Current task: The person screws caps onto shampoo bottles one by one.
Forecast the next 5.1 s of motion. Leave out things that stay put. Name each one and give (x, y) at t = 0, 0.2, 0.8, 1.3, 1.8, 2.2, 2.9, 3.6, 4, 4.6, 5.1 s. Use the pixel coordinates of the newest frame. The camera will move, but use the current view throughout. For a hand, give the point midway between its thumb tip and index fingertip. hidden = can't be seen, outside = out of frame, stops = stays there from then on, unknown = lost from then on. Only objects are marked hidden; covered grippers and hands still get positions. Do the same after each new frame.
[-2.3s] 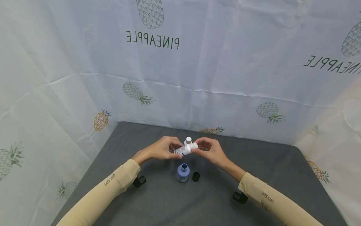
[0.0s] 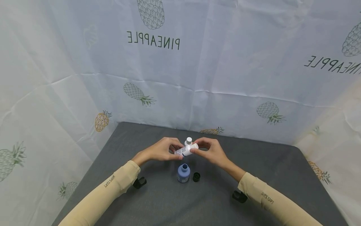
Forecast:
white bottle cap: (195, 146) (195, 146) (195, 146) (195, 147) (195, 148) (195, 147) (194, 144) (194, 145) (194, 146) (189, 146) (187, 152)
right hand: (192, 149) (192, 149) (193, 148) (193, 148) (193, 149) (193, 149) (193, 148) (193, 148) (193, 148) (200, 147) (204, 150)

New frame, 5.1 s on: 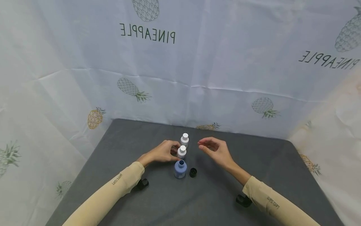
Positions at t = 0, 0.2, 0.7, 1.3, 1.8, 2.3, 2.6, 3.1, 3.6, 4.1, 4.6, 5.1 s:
blue shampoo bottle: (180, 169) (180, 169) (180, 169) (180, 169) (180, 169) (181, 169) (181, 170) (177, 168) (173, 164) (172, 158) (174, 162) (175, 164)
black bottle cap: (193, 173) (193, 173) (193, 173) (193, 173) (193, 173) (193, 173) (193, 173) (193, 173) (194, 172) (193, 172) (194, 171) (194, 165)
left hand: (181, 157) (182, 157) (182, 157) (178, 158) (176, 170) (180, 173) (181, 175) (176, 173) (171, 169) (170, 163) (171, 167) (172, 168)
right hand: (200, 146) (200, 146) (201, 147) (201, 151) (198, 156) (196, 162) (196, 166) (195, 169) (194, 173) (192, 175) (194, 174) (192, 169)

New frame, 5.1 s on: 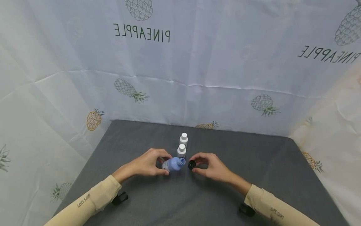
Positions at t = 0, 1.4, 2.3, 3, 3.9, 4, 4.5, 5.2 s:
black bottle cap: (192, 164) (189, 162) (186, 161) stops
right hand: (190, 169) (186, 164) stops

